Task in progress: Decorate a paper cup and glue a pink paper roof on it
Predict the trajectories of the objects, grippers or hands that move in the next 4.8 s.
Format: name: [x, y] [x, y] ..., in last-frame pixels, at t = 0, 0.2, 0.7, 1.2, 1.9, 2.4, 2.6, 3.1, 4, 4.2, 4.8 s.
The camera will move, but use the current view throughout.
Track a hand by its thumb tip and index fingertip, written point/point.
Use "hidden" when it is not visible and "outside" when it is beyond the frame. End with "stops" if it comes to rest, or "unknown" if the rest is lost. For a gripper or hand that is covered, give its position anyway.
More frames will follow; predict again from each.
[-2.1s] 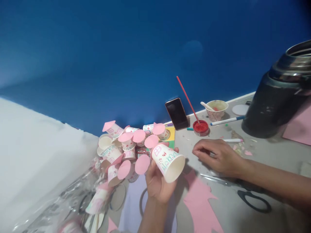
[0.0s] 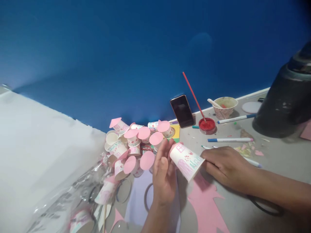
decorated paper cup with pink roof: [186, 161] [186, 164] [187, 164] [187, 164] [187, 164] [187, 163] [187, 164] [187, 163] [188, 154] stops
left hand: [162, 155]/[166, 141] [170, 157]/[171, 142] [175, 155]/[175, 145] [176, 155]/[175, 145] [176, 155]/[175, 146] [175, 154]/[175, 146] [172, 153]/[175, 145] [165, 154]/[173, 145] [170, 154]/[172, 143] [172, 154]/[174, 143] [165, 153]/[171, 143]
right hand: [204, 158]/[213, 171] [205, 159]/[212, 172] [206, 160]/[210, 172] [206, 159]/[209, 170] [207, 159]/[210, 170] [206, 159]/[210, 170] [206, 158]/[210, 170] [203, 159]/[212, 170] [196, 160]/[207, 170] [196, 161]/[207, 171] [203, 153]/[210, 166]

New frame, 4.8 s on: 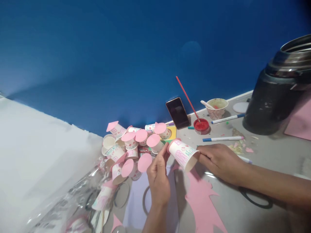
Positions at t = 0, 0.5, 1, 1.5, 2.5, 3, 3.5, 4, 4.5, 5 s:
decorated paper cup with pink roof: [183, 155] [182, 160] [182, 159] [184, 161] [185, 165] [186, 164] [188, 147] [186, 152] [185, 145] [183, 146]
left hand: [161, 154]/[166, 144] [170, 154]/[167, 144] [169, 154]/[167, 146] [171, 160]/[164, 143] [178, 169]/[173, 148] [176, 164]/[173, 147] [162, 157]/[165, 142] [176, 160]/[174, 146] [175, 158]/[175, 170] [181, 162]/[181, 170]
right hand: [197, 152]/[205, 164] [200, 156]/[203, 165] [201, 155]/[203, 165] [200, 154]/[203, 164] [200, 156]/[203, 165] [201, 154]/[204, 164] [194, 154]/[202, 165] [191, 163]/[199, 170] [203, 145]/[206, 154] [201, 147]/[205, 156]

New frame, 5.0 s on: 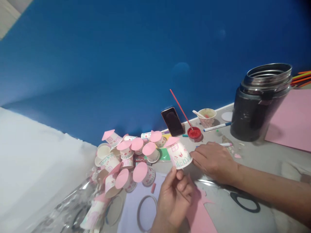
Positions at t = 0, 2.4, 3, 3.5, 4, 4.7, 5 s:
decorated paper cup with pink roof: [178, 153] [118, 213] [142, 212] [130, 208] [170, 163] [179, 159] [178, 156]
left hand: [176, 168]/[177, 177] [119, 224]/[118, 232] outside/[120, 205] [116, 225]/[124, 220] [167, 170]/[166, 168] [174, 167]/[175, 160] [171, 161]/[174, 161]

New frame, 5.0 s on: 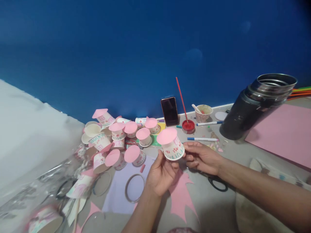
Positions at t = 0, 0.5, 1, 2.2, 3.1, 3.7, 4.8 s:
decorated paper cup with pink roof: [171, 144] [174, 146] [186, 157] [177, 148] [176, 148] [178, 152] [179, 154]
left hand: [164, 148]/[167, 148] [167, 155]/[169, 156] [178, 160]/[181, 161] [176, 160]/[177, 161] [172, 158]/[175, 164] [172, 157]/[173, 164] [171, 156]/[174, 155]
right hand: [183, 147]/[185, 152] [187, 132]/[185, 132] [190, 147]/[177, 139] [186, 143]/[183, 135] [186, 144]/[180, 136] [184, 151]/[180, 145] [187, 146]/[180, 138]

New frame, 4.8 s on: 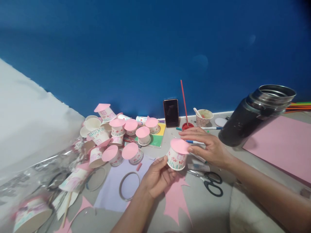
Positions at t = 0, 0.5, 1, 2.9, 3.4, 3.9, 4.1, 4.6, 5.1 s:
decorated paper cup with pink roof: [178, 155] [179, 155] [183, 160] [171, 149] [173, 150] [176, 151] [176, 149] [168, 145] [163, 141]
left hand: [170, 155]/[172, 156] [170, 157]/[172, 157] [172, 162]/[177, 159] unknown
right hand: [187, 147]/[181, 139] [188, 145]/[182, 132] [192, 157]/[180, 144] [179, 152]/[176, 150] unknown

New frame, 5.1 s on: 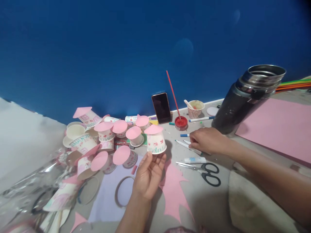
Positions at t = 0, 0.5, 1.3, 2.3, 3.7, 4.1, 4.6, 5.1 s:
decorated paper cup with pink roof: [155, 139] [158, 140] [167, 150] [172, 153] [169, 155] [168, 153] [166, 151] [165, 150]
left hand: [151, 150]/[151, 148] [152, 151]/[153, 149] [155, 154]/[158, 149] [165, 159]/[169, 149] [159, 152]/[161, 143] [157, 154]/[162, 144] [154, 153]/[156, 142] [156, 154]/[155, 139]
right hand: [192, 143]/[196, 145] [190, 149]/[192, 149] [179, 135]/[178, 128] [178, 141]/[175, 129] [178, 150]/[169, 143] [176, 148]/[167, 139] [175, 145]/[168, 137] [174, 140]/[167, 137]

